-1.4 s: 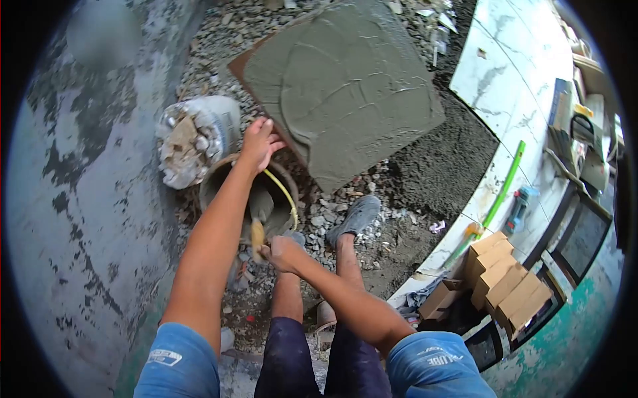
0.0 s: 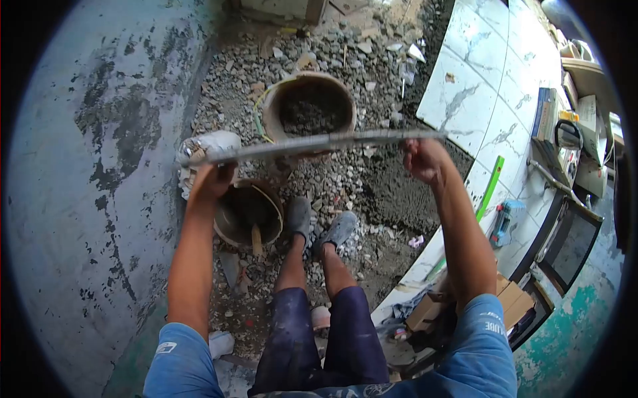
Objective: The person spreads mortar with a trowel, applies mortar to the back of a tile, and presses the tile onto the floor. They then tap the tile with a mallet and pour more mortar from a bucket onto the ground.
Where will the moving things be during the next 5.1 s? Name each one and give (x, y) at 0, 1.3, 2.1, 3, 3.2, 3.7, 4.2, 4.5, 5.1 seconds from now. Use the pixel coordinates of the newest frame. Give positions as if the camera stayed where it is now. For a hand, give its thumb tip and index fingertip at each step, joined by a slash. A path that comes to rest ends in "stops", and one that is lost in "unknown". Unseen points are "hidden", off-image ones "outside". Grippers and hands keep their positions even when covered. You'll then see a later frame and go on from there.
white marble-patterned tile with mortar-coated back: (314, 145) (306, 105) (308, 108) (303, 110) (305, 109) (327, 102) (330, 101) (321, 90) (409, 208)
left hand: (219, 150)/(223, 149) (186, 142)/(156, 106) (412, 117)/(437, 79) (229, 219)/(224, 216) (224, 197)/(211, 185) (295, 95)/(289, 88) (294, 98)/(291, 90) (265, 50)/(263, 42) (358, 191)/(357, 190)
right hand: (411, 131)/(408, 137) (407, 93)/(408, 97) (412, 90)/(406, 99) (413, 93)/(410, 103) (411, 92)/(409, 100) (412, 94)/(410, 105) (316, 130)/(306, 123) (328, 138)/(320, 129) (448, 232)/(446, 229)

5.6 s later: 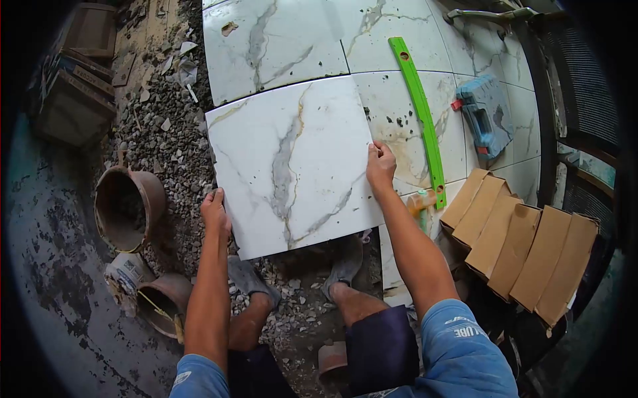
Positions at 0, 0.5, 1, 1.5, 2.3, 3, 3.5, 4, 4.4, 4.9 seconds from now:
white marble-patterned tile with mortar-coated back: (294, 167) (296, 152) (292, 152) (292, 151) (297, 154) (295, 148) (293, 151) (299, 151) stops
orange rubber mallet with green handle: (423, 211) (423, 211) (423, 211) (423, 211) (423, 211) (423, 211) (423, 211) (421, 216) (391, 163) (309, 114)
left hand: (219, 189)/(221, 189) (223, 172)/(225, 173) (227, 179)/(227, 178) (228, 176)/(229, 177) (230, 174)/(228, 179) (295, 116)/(280, 91) (295, 117)/(277, 90) (296, 117)/(278, 89) (295, 116)/(272, 88) (292, 114)/(270, 90)
right hand: (372, 145)/(372, 144) (369, 136)/(370, 132) (366, 141)/(368, 136) (365, 141)/(369, 136) (373, 145)/(374, 136) (327, 150)/(350, 124) (311, 158)/(327, 132) (420, 239)/(432, 234) (384, 202)/(385, 201) (304, 147)/(305, 157)

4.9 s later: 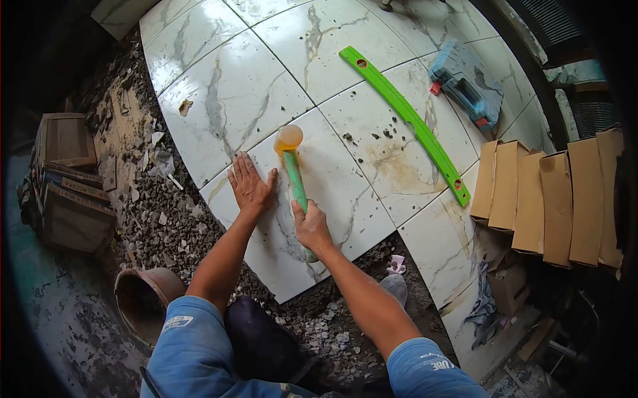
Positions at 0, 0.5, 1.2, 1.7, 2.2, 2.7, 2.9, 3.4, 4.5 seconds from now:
orange rubber mallet with green handle: (292, 164) (289, 182) (285, 216) (285, 258) (311, 261) (356, 255) (343, 259) (327, 222) (278, 231)
left hand: (274, 171)/(243, 154) (259, 177)/(238, 156) (247, 181)/(235, 157) (250, 181)/(236, 158) (252, 180)/(239, 157) (258, 182)/(241, 157) (259, 182)/(239, 156) unknown
right hand: (295, 202)/(302, 211) (289, 223)/(300, 226) (286, 260)/(300, 260) (293, 291)/(306, 287) (332, 295)/(346, 290) (361, 288)/(374, 285) (352, 290)/(364, 288) (327, 264)/(338, 264) (279, 273)/(294, 271)

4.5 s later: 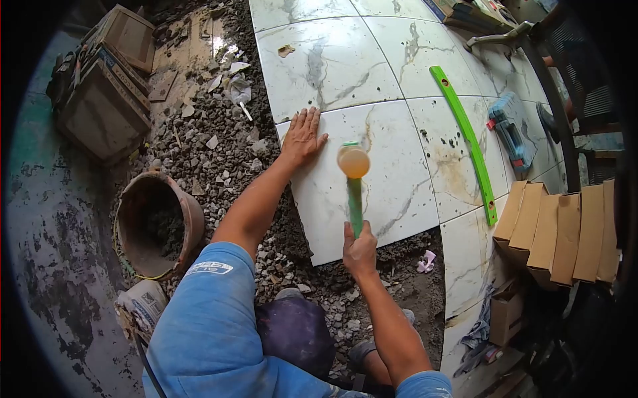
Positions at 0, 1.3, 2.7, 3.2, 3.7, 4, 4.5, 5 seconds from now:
orange rubber mallet with green handle: (354, 184) (358, 256) (414, 235) (413, 225) (398, 160) (382, 138) (389, 128) (339, 223)
right hand: (346, 222)/(353, 229) (367, 291)/(377, 288) (413, 264)/(420, 269) (411, 260)/(419, 265) (397, 199)/(406, 205) (381, 172)/(391, 181) (382, 173)/(392, 181) (348, 258)/(361, 258)

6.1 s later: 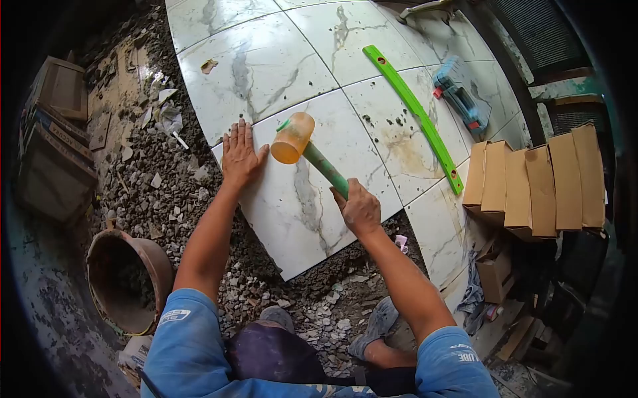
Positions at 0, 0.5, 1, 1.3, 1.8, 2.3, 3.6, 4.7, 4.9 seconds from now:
orange rubber mallet with green handle: (309, 153) (349, 163) (375, 216) (382, 237) (369, 237) (348, 180) (360, 237) (361, 223) (350, 249)
left hand: (265, 146)/(246, 124) (266, 145)/(246, 123) (345, 154)/(349, 124) (385, 188)/(397, 164) (382, 181)/(392, 157) (292, 133)/(272, 110) (273, 151)/(244, 127) unknown
right hand: (336, 189)/(351, 185) (351, 210)/(364, 208) (375, 257)/(382, 259) (382, 270)/(389, 268) (372, 272)/(380, 271) (347, 222)/(354, 223) (341, 276)/(352, 273) (377, 257)/(390, 252) (379, 268)/(392, 261)

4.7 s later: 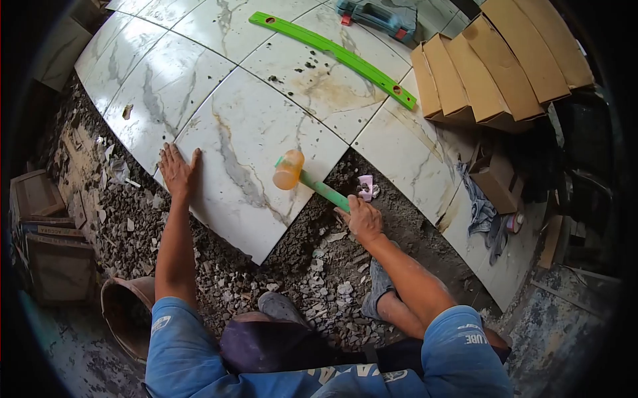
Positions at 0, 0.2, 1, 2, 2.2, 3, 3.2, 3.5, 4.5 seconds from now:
orange rubber mallet with green handle: (306, 180) (301, 212) (320, 163) (428, 173) (420, 173) (268, 251) (260, 265) (263, 251) (236, 236)
right hand: (339, 208)/(351, 198) (341, 219)/(352, 208) (320, 216)/(326, 217) (397, 209)/(388, 215) (393, 212)/(384, 218) (307, 273)/(311, 258) (307, 274)/(312, 260) (308, 272)/(313, 257) (273, 264)/(280, 249)

